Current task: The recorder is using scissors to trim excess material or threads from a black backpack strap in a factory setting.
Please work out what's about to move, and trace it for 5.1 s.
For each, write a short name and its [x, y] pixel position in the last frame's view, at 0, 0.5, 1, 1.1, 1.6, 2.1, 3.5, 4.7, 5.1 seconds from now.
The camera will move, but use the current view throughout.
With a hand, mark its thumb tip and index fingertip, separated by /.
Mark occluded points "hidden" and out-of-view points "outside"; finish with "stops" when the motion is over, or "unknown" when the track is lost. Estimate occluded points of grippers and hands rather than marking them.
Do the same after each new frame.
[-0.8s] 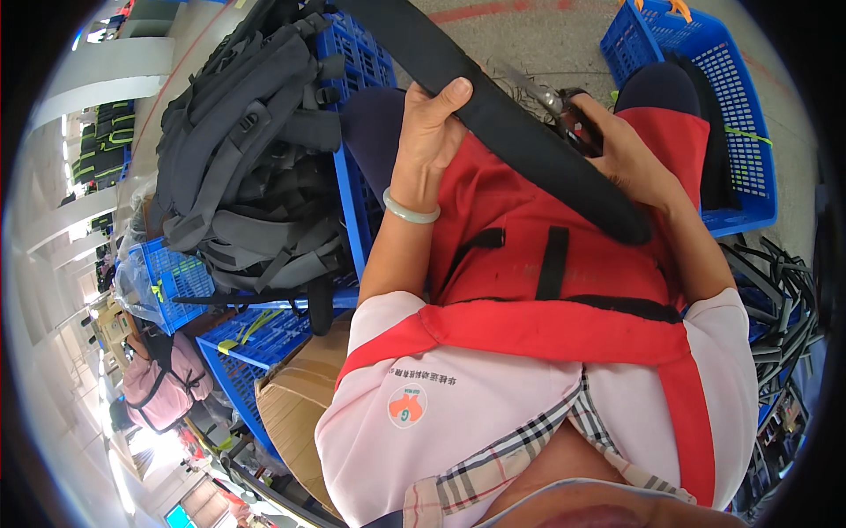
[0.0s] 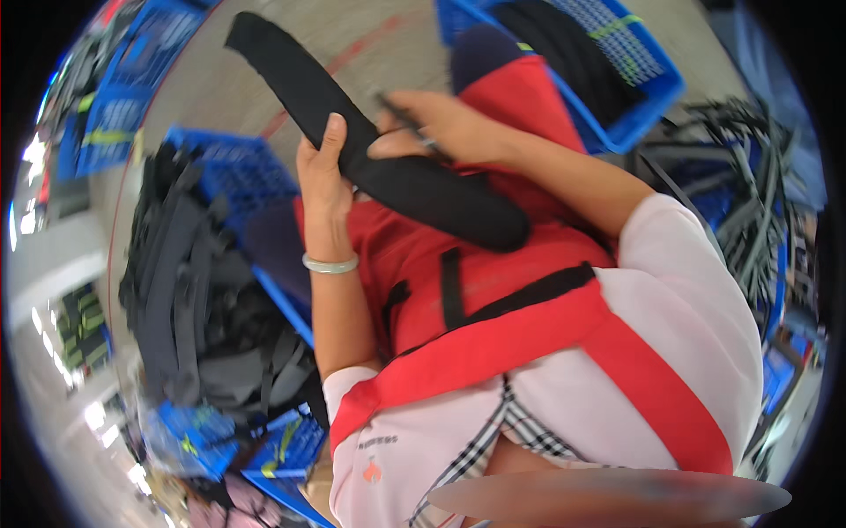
black padded backpack strap: [364, 149] [562, 30] hidden hidden hidden hidden hidden hidden hidden
black padded backpack strap: hidden hidden hidden hidden [189, 314] [191, 304] [238, 208] [233, 220] [234, 222]
dark-handled metal scissors: [412, 127] [604, 34] [571, 43] [548, 12] outside [450, 32] [352, 157] [357, 167] [353, 171]
left hand: [337, 114]/[345, 109] [400, 113]/[408, 105] [397, 110]/[399, 103] [351, 128]/[350, 119] [202, 325]/[205, 318] [196, 315]/[183, 304] [260, 209]/[251, 196] [268, 209]/[247, 201] [275, 210]/[252, 205]
right hand: [383, 145]/[393, 131] [592, 24]/[593, 27] [567, 41]/[560, 31] [541, 23]/[535, 18] [475, 7]/outside [446, 51]/[443, 45] [379, 207]/[367, 153] [373, 216]/[368, 161] [372, 224]/[361, 162]

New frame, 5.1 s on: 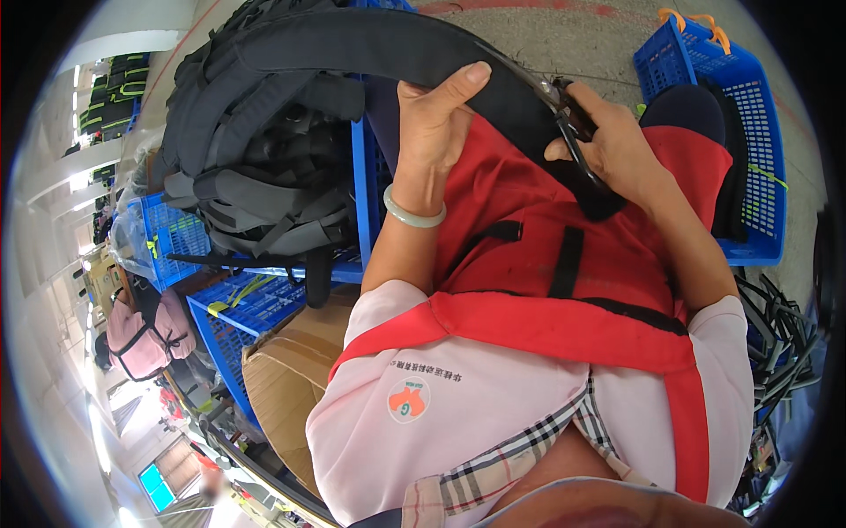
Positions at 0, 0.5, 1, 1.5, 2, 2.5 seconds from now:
right hand: [543, 158]/[564, 101] [547, 175]/[570, 106] [546, 176]/[569, 102] [545, 170]/[568, 121] [550, 165]/[569, 105] [553, 162]/[571, 112]

